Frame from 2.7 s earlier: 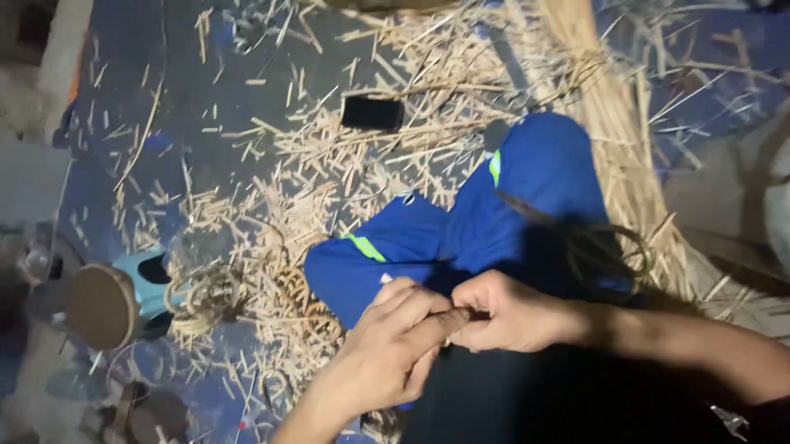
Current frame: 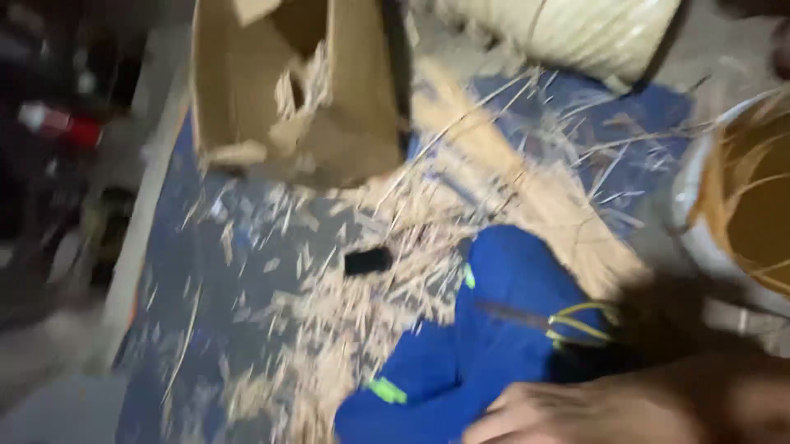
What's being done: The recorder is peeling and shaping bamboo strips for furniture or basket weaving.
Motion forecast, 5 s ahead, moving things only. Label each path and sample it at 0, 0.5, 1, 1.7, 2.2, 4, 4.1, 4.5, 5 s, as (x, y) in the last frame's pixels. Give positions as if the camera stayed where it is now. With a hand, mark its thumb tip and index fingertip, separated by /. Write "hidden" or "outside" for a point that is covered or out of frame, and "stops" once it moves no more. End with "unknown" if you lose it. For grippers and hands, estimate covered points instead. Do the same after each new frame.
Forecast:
brass-handled scissors: (549, 324) (549, 324) (549, 324) (554, 354) (542, 327) (546, 393) stops
short bent wrapped bamboo piece: hidden outside outside (381, 412) (371, 406) hidden hidden hidden hidden
right hand: outside outside outside (576, 382)/(578, 365) (546, 381)/(545, 326) (539, 210)/(549, 196) (511, 217)/(512, 203) (444, 257)/(456, 243) (444, 250)/(452, 243)

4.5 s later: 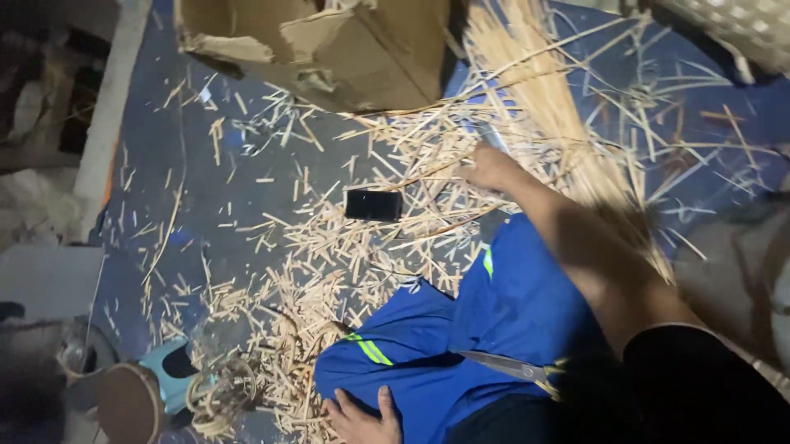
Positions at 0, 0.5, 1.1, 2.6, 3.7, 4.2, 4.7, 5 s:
long thin bamboo strip: (442, 168) (447, 179) (516, 14) (645, 61) (494, 210) (633, 107) (522, 219) (431, 312)
left hand: (384, 388)/(333, 392) (388, 384)/(339, 386) (390, 370)/(341, 373) (413, 337)/(392, 322) (183, 437)/(194, 437) unknown
right hand: (460, 177)/(477, 163) (464, 171)/(475, 165) (591, 58)/(597, 51) outside outside outside outside (490, 338)/(476, 307)

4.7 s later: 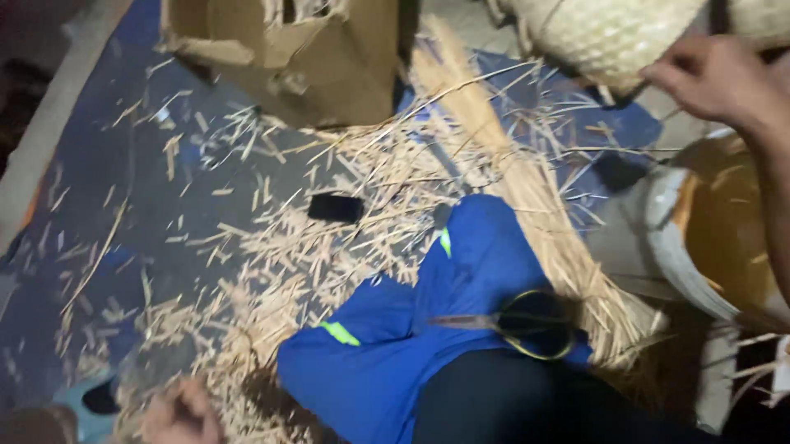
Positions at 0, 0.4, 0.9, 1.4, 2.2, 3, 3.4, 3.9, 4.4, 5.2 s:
long thin bamboo strip: (466, 218) (394, 292) (491, 239) (514, 250) (554, 269) (540, 237) (549, 243) (603, 271) (611, 298) (605, 294)
short bamboo core strips: hidden hidden hidden hidden (414, 229) (401, 274) (392, 298) (440, 341) (456, 384) (463, 391)
left hand: (186, 396)/(190, 402) (401, 294)/(396, 290) (453, 267)/(459, 267) (427, 240)/(424, 225) (430, 241)/(425, 233) (392, 297)/(394, 281) (382, 313)/(386, 297) (420, 348)/(428, 335) (454, 399)/(449, 384) (457, 402)/(451, 393)
right hand: (646, 81)/(665, 82) (447, 309)/(433, 282) (544, 291)/(538, 260) unknown

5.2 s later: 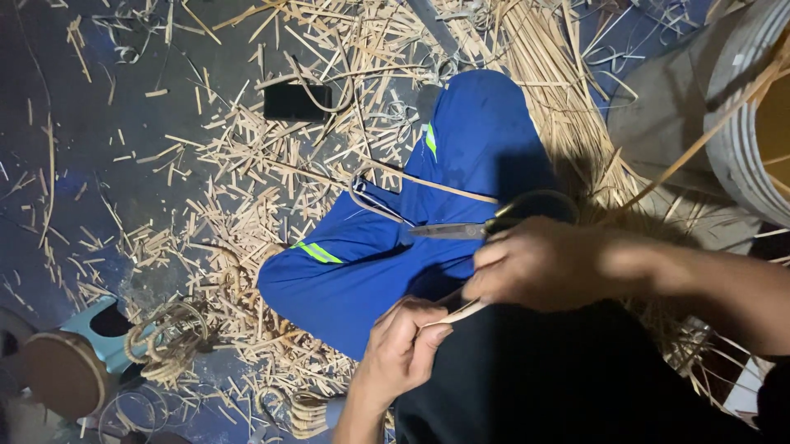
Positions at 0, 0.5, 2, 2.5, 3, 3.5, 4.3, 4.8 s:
long thin bamboo strip: (648, 190) (643, 177) (671, 176) (658, 139) (519, 211) (585, 189) (512, 222) (487, 171)
short bamboo core strips: (452, 314) (435, 283) (426, 260) (457, 254) (426, 231) (415, 244) (441, 246) (428, 240)
left hand: (445, 325)/(438, 317) (422, 305)/(413, 302) (436, 258)/(427, 267) (440, 266)/(436, 272) (405, 247)/(405, 249) (415, 249)/(416, 252) (432, 259)/(431, 247) (416, 248)/(420, 242)
right hand: (494, 297)/(476, 296) (472, 266)/(459, 255) (458, 269)/(453, 261) (436, 251)/(452, 253) (527, 184)/(549, 166) (442, 269)/(429, 256) (423, 234)/(450, 230) (494, 201)/(494, 189)

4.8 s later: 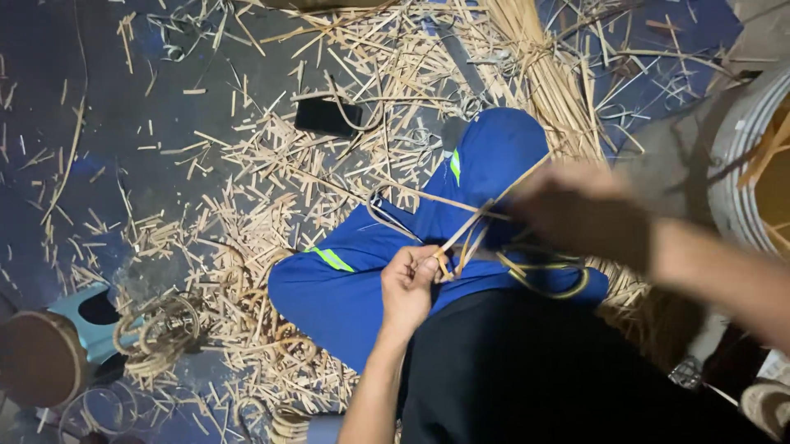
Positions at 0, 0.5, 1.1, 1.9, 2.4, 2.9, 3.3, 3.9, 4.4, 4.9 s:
long thin bamboo strip: (512, 187) (540, 186) (492, 236) (490, 167) (508, 260) (493, 242) (488, 253) (468, 198) (541, 196) (490, 243)
short bamboo core strips: (446, 250) (452, 263) (462, 258) (440, 257) (462, 270) (464, 263) (459, 265) (460, 252) (451, 254) (472, 266)
left hand: (434, 256)/(438, 251) (452, 272)/(449, 271) (451, 269)/(451, 258) (443, 264)/(445, 260) (454, 277)/(450, 266) (456, 271)/(457, 260) (455, 269)/(457, 258) (443, 263)/(446, 254) (445, 261)/(447, 254) (461, 274)/(457, 262)
right hand: (520, 213)/(521, 202) (458, 268)/(456, 261) (449, 239)/(456, 235) (465, 288)/(455, 283) (446, 256)/(457, 254) (465, 253)/(478, 260) (469, 266)/(477, 264) (492, 190)/(491, 175) (472, 279)/(464, 273) (451, 250)/(465, 254)

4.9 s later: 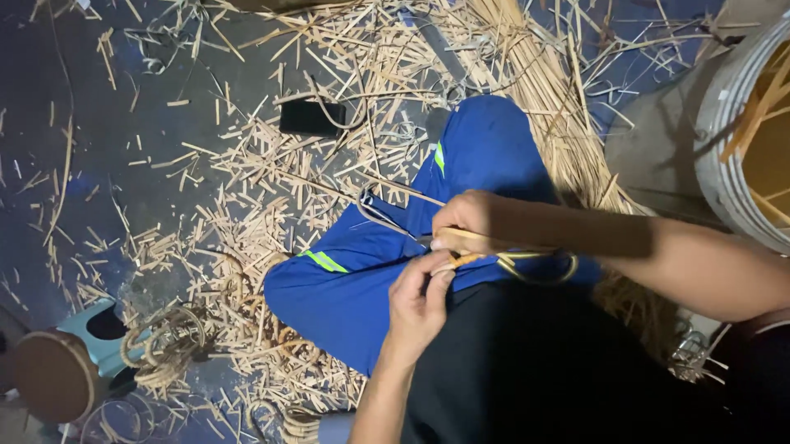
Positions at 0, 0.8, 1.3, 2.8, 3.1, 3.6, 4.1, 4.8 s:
long thin bamboo strip: (475, 237) (475, 298) (462, 211) (482, 173) (551, 237) (490, 198) (529, 294) (536, 185)
short bamboo core strips: (459, 261) (435, 261) (449, 246) (442, 247) (464, 255) (454, 225) (452, 246) (463, 220)
left hand: (448, 270)/(443, 258) (445, 270)/(448, 262) (434, 260)/(434, 247) (445, 255)/(447, 246) (455, 262)/(449, 254) (435, 241)/(438, 235) (459, 255)/(460, 247) (444, 238)/(444, 230)
right hand: (437, 247)/(452, 249) (454, 269)/(443, 262) (452, 203)/(454, 188) (466, 269)/(459, 262) (455, 249)/(459, 240) (609, 77)/(538, 118) (468, 262)/(462, 250) (595, 99)/(582, 130)

